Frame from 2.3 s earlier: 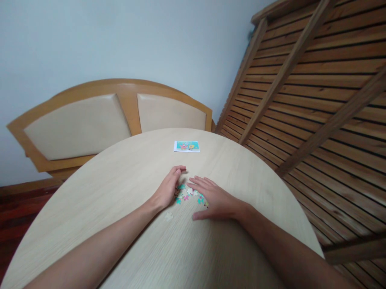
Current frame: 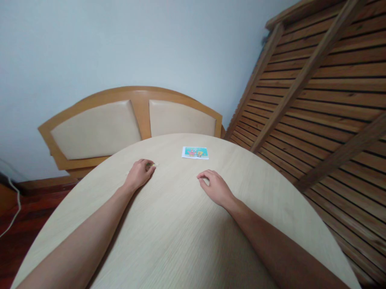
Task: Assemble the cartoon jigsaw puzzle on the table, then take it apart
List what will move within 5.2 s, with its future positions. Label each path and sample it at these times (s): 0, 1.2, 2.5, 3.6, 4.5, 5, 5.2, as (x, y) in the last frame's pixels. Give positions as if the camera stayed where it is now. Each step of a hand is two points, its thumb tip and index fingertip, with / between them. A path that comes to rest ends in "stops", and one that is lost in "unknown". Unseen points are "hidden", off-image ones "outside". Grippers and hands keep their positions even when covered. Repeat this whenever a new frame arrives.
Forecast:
pile of jigsaw puzzle pieces: hidden hidden (143, 170) (153, 165) (196, 195) (189, 200) (189, 199)
left hand: (155, 167)/(154, 165) (155, 162)/(154, 163) (190, 190)/(191, 176) (162, 165)/(157, 157) (202, 199)/(206, 186) (190, 185)/(191, 185) (185, 193)/(190, 185)
right hand: (201, 179)/(198, 179) (204, 183)/(200, 181) (202, 188)/(201, 173) unknown

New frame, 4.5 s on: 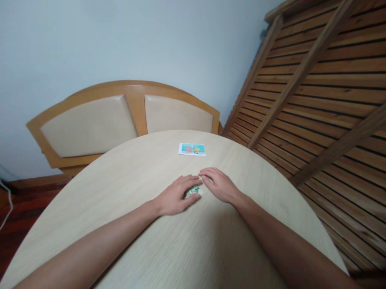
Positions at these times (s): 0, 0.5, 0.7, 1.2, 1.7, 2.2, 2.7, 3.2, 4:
pile of jigsaw puzzle pieces: (193, 191) (186, 197) (185, 196) (186, 195) (187, 195) (185, 196) stops
left hand: (199, 195)/(204, 182) (187, 181)/(188, 182) (182, 190)/(187, 181) (184, 192)/(187, 188) (184, 191)/(187, 187) (185, 185)/(187, 186) (180, 176)/(182, 177) (183, 183)/(185, 180) (182, 177)/(182, 179)
right hand: (203, 176)/(198, 176) (195, 195)/(189, 188) (194, 195)/(188, 188) (197, 188)/(194, 183) (201, 182)/(197, 180) (197, 187)/(195, 189) (201, 181)/(200, 183) (203, 179)/(201, 180) (193, 193)/(186, 184)

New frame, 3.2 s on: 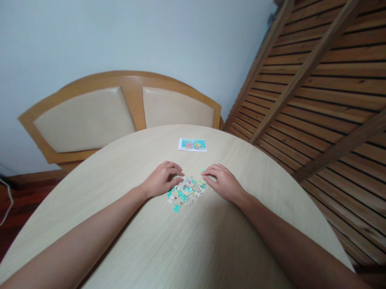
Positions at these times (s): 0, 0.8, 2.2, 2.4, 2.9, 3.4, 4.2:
left hand: (183, 180)/(185, 177) (182, 174)/(182, 175) (183, 182)/(184, 183) (178, 171)/(179, 171) (173, 171)/(176, 171) (180, 186)/(184, 182) (180, 183)/(182, 183)
right hand: (204, 176)/(201, 177) (193, 191)/(186, 181) (194, 189)/(192, 186) (196, 187)/(194, 187) (214, 170)/(210, 171) (209, 175)/(205, 177) (203, 190)/(201, 190)

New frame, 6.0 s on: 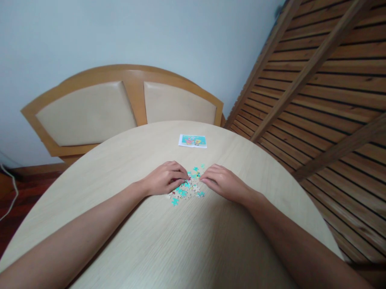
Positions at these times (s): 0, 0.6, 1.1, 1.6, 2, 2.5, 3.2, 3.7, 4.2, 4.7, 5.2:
left hand: (185, 181)/(190, 181) (189, 181)/(190, 181) (182, 168)/(182, 169) (179, 166)/(179, 167) (188, 174)/(189, 172) (197, 186)/(199, 187) (196, 188)/(197, 187) (195, 190)/(199, 184) (194, 181)/(197, 183) (168, 166)/(171, 167) (177, 173)/(178, 172)
right hand: (201, 181)/(200, 182) (196, 186)/(191, 181) (197, 184)/(196, 185) (210, 171)/(210, 175) (206, 172)/(206, 175) (212, 174)/(214, 177) (201, 186)/(200, 185) (210, 181)/(209, 183) (206, 188)/(204, 188) (199, 192)/(200, 194) (201, 181)/(200, 182)

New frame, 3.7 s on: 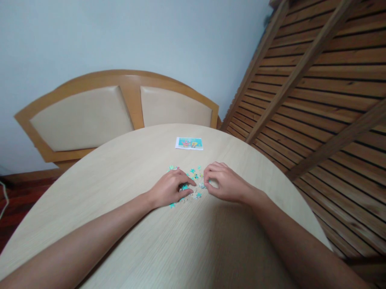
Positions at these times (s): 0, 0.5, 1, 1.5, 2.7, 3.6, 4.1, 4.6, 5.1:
pile of jigsaw puzzle pieces: (191, 189) (189, 190) (181, 187) (183, 187) (182, 190) (184, 190) (184, 190) (184, 191) (185, 187)
left hand: (192, 192)/(195, 186) (191, 183)/(194, 185) (165, 169)/(168, 170) (174, 175)/(175, 175) (182, 176)/(182, 178) (180, 192)/(182, 192) (181, 187)/(178, 189) (186, 183)/(185, 185) (181, 173)/(180, 175)
right hand: (206, 182)/(206, 185) (202, 190)/(201, 189) (196, 194)/(197, 195) (198, 183)/(197, 184) (192, 189)/(187, 183) (195, 185)/(191, 182) (194, 183)/(192, 184) (189, 186)/(189, 183) (199, 174)/(197, 174)

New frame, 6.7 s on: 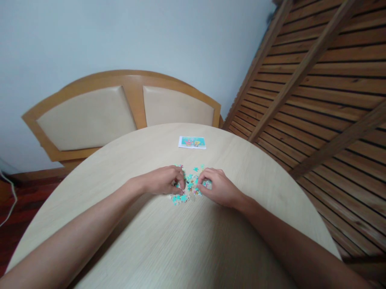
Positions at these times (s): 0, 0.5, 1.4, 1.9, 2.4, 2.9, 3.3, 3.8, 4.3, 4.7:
left hand: (184, 192)/(184, 194) (188, 188)/(184, 188) (188, 191)/(186, 193) (169, 186)/(172, 184) (170, 186)/(174, 185) (175, 173)/(179, 174) (181, 172)/(185, 170) (181, 185)/(178, 184) (182, 184)/(181, 185) (179, 181)/(177, 182)
right hand: (199, 185)/(199, 186) (203, 184)/(205, 187) (195, 203)/(192, 199) (204, 172)/(205, 175) (207, 176)/(207, 177) (190, 199)/(181, 185) (189, 202)/(181, 189) (190, 202)/(180, 190) (189, 202)/(181, 190) (190, 201)/(183, 188)

